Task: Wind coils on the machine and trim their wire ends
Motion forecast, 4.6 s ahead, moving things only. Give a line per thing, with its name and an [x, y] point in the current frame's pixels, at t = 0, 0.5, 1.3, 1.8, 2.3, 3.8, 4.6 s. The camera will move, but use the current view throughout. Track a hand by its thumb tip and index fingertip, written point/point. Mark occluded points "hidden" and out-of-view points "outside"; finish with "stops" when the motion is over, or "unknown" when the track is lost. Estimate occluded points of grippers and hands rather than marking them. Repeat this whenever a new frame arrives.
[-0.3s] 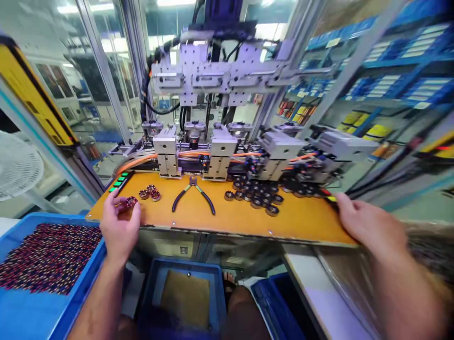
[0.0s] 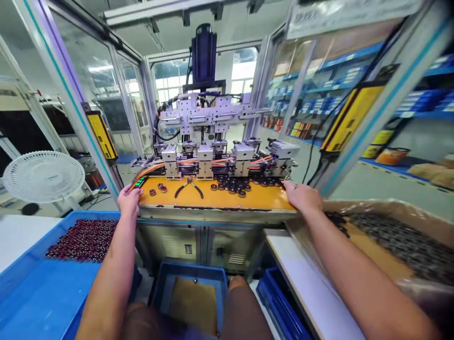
red wire stator coil: [140, 193] [128, 198] [147, 289] [161, 290] [165, 288] [182, 310] [190, 320]
left hand: [136, 182]/[134, 181] [132, 188]/[128, 185] [152, 300]/[138, 276] [169, 300]/[151, 270] [170, 295]/[153, 264] [181, 318]/[181, 300] [192, 334]/[195, 306]
right hand: [282, 178]/[288, 184] [143, 217]/[142, 200] [163, 289]/[158, 281] [182, 311]/[180, 321] [174, 327]/[176, 301] [188, 292]/[198, 303] [176, 302]/[183, 305]

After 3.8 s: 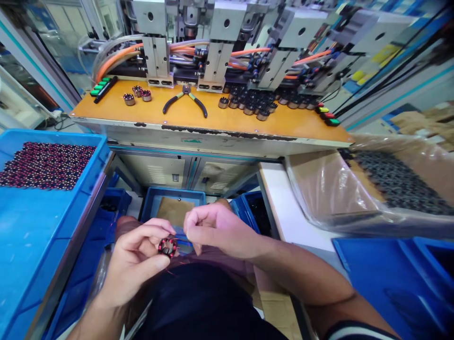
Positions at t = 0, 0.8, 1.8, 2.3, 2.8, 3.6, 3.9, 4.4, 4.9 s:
red wire stator coil: [168, 247] [180, 264] [170, 259] [169, 263] [169, 271] [170, 247] [170, 249] [169, 250] [168, 282]
left hand: [167, 256]/[167, 239] [182, 277]/[187, 249] [171, 281]/[172, 245] [174, 289]/[174, 254] [163, 301]/[175, 257] [170, 259]/[173, 241] [162, 281]/[157, 263] [170, 267]/[172, 245] [157, 279]/[177, 270]
right hand: [179, 239]/[190, 242] [160, 249]/[170, 250] [182, 251]/[184, 264] [191, 272]/[195, 275] [181, 279]/[181, 268] [184, 252]/[181, 256] [187, 241]/[183, 248] [187, 251]/[182, 260] [183, 278]/[179, 275]

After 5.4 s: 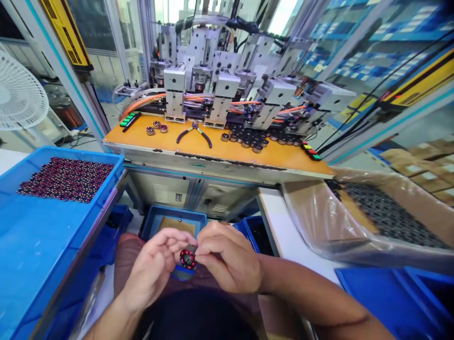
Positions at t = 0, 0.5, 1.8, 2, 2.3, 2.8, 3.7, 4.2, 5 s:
black and green wire cutters: [194, 131] [194, 131] [194, 131] [194, 131] [194, 131] [194, 131] [186, 128] [202, 149] [201, 267]
red wire stator coil: [188, 258] [183, 244] [190, 233] [188, 243] [187, 244] [181, 241] [164, 236] [154, 236] [167, 236]
left hand: [163, 256]/[184, 245] [183, 259]/[172, 257] [176, 249]/[172, 230] [190, 254]/[187, 230] [187, 255]/[192, 234] [182, 252]/[186, 239] [161, 249]/[166, 241] [151, 248]/[154, 240] [164, 249]/[170, 241]
right hand: [200, 254]/[198, 260] [201, 237]/[199, 244] [197, 235]/[195, 229] [196, 247]/[192, 240] [193, 263]/[192, 246] [220, 225]/[218, 232] [171, 133]/[193, 122] [211, 162]/[204, 148] [214, 305]/[190, 250]

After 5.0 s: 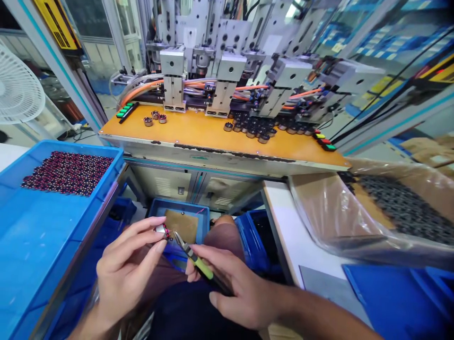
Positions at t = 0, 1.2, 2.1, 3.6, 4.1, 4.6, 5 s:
black and green wire cutters: [199, 263] [205, 262] [193, 270] hidden hidden hidden [181, 127]
red wire stator coil: [162, 231] [161, 238] [163, 244] [51, 301] [26, 222] [21, 202] [4, 189]
left hand: [160, 245]/[164, 238] [158, 250]/[154, 247] [156, 258]/[141, 257] [47, 305]/[58, 281] [38, 219]/[34, 220] [26, 199]/[17, 199] [24, 178]/[9, 174]
right hand: [211, 302]/[186, 247] [214, 296]/[198, 249] [213, 317]/[187, 257] unknown

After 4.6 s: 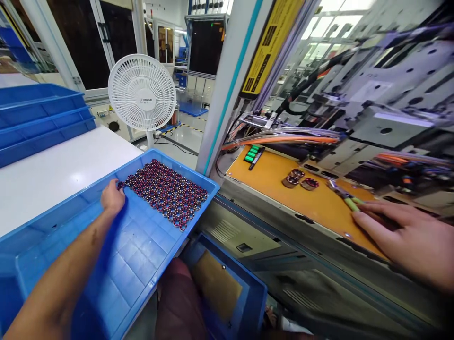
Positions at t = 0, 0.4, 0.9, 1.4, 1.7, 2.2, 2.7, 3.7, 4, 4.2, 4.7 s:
black and green wire cutters: hidden [338, 192] [332, 186] [407, 198] [423, 209] stops
red wire stator coil: [121, 185] [123, 176] [127, 179] stops
copper wire stator coil: [289, 180] [289, 180] [281, 161] [324, 259] outside outside outside outside hidden hidden hidden
left hand: [125, 186]/[120, 181] [140, 173]/[132, 165] [310, 159]/[294, 148] [395, 304]/[332, 226] unknown

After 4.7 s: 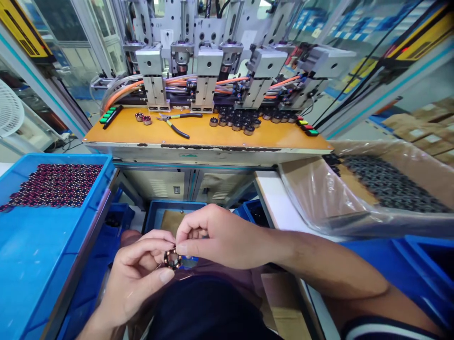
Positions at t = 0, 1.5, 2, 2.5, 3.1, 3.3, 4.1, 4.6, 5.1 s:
copper wire stator coil: [172, 259] [167, 280] [166, 271] [168, 253] [171, 270] [173, 264] [162, 278] [158, 250] [160, 248]
left hand: [171, 268]/[173, 250] [162, 305]/[172, 265] [173, 288]/[172, 258] [165, 267]/[167, 247] [161, 272]/[177, 261] [166, 276]/[182, 256] [137, 269]/[173, 265] [157, 280]/[146, 263] [160, 256]/[171, 247]
right hand: [178, 250]/[179, 254] [186, 282]/[179, 276] [179, 266]/[177, 268] [183, 254]/[180, 260] [183, 265]/[181, 264] [183, 267]/[181, 267] [178, 275]/[172, 278] [176, 247]/[173, 256] [171, 249]/[173, 257]

